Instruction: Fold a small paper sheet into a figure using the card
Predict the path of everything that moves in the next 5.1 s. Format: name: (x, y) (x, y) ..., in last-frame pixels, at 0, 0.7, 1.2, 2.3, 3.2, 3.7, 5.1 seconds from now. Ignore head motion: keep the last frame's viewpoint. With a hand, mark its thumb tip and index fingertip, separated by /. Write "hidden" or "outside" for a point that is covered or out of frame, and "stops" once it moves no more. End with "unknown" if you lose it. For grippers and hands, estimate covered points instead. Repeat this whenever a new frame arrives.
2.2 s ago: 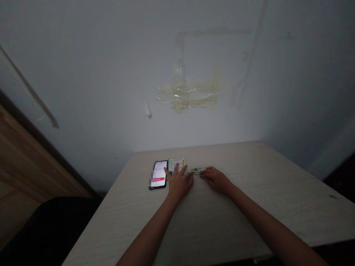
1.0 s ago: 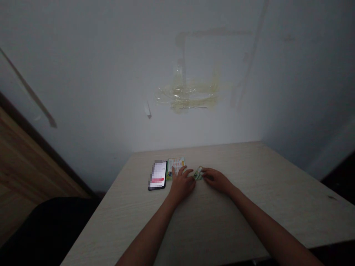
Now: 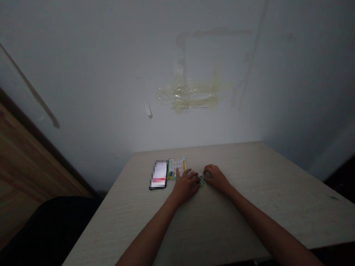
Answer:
right hand: (206, 176)/(204, 174) (205, 183)/(204, 175) (205, 183)/(203, 175) (204, 173)/(202, 172) (205, 176)/(202, 175) (205, 181)/(202, 175) (206, 182)/(199, 181)

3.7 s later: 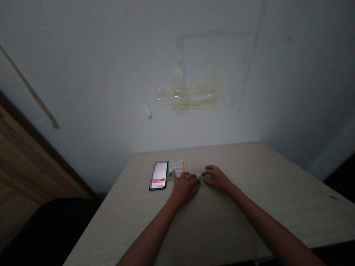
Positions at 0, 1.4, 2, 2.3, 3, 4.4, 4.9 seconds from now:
left hand: (199, 187)/(201, 181) (196, 183)/(197, 181) (197, 184)/(198, 181) (197, 185)/(198, 181) (197, 182)/(198, 182) (195, 183)/(196, 181) (194, 181)/(196, 181)
right hand: (205, 181)/(202, 176) (206, 182)/(199, 181) stops

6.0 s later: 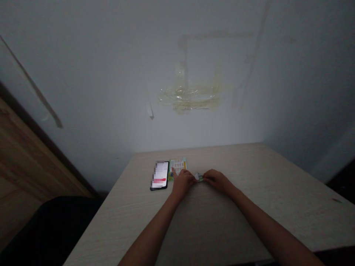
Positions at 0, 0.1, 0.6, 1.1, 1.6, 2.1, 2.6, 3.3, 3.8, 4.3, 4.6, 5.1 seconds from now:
right hand: (205, 180)/(203, 180) (206, 182)/(203, 181) (206, 181)/(203, 181) (202, 180)/(201, 180) (203, 183)/(201, 184) (202, 180)/(201, 180) (203, 178)/(202, 178) (202, 179)/(202, 178) (201, 180)/(202, 179) (205, 177)/(203, 176) (207, 174)/(204, 168) (205, 178)/(202, 177)

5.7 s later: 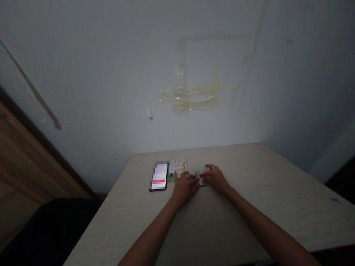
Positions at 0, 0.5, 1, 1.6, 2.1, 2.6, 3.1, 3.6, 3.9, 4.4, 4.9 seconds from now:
right hand: (204, 177)/(201, 176) (204, 177)/(202, 176) (203, 174)/(201, 172) (203, 174)/(200, 169) (202, 175)/(201, 175) (202, 176)/(202, 175) (202, 179)/(201, 174) (203, 182)/(201, 175) (204, 185)/(200, 174) (203, 179)/(202, 175) (203, 184)/(202, 176)

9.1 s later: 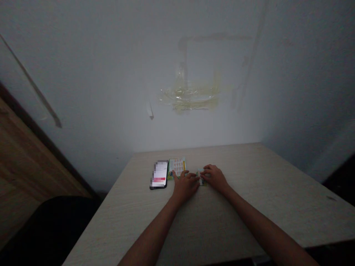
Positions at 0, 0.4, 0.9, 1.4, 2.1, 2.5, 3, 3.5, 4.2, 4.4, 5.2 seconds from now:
right hand: (202, 176)/(201, 174) (202, 177)/(201, 174) (203, 183)/(201, 174) (203, 184)/(201, 174) (204, 177)/(202, 176) (203, 173)/(201, 172) (203, 173)/(201, 170) (202, 176)/(202, 175) (203, 180)/(201, 175) stops

